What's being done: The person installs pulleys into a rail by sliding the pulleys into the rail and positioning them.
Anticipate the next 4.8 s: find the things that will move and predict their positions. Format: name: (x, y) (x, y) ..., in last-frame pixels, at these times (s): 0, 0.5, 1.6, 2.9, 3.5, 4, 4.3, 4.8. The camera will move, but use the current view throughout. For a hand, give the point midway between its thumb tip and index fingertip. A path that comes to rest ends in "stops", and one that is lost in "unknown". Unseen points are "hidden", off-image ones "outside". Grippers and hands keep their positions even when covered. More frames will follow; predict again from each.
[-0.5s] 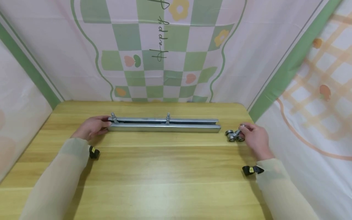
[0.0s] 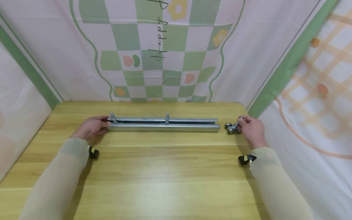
metal four-wheel pulley with bolt: (233, 128) (226, 126) (221, 125) (216, 125) (211, 123) stops
right hand: (246, 118) (237, 116) (229, 114) (225, 115) (221, 116) stops

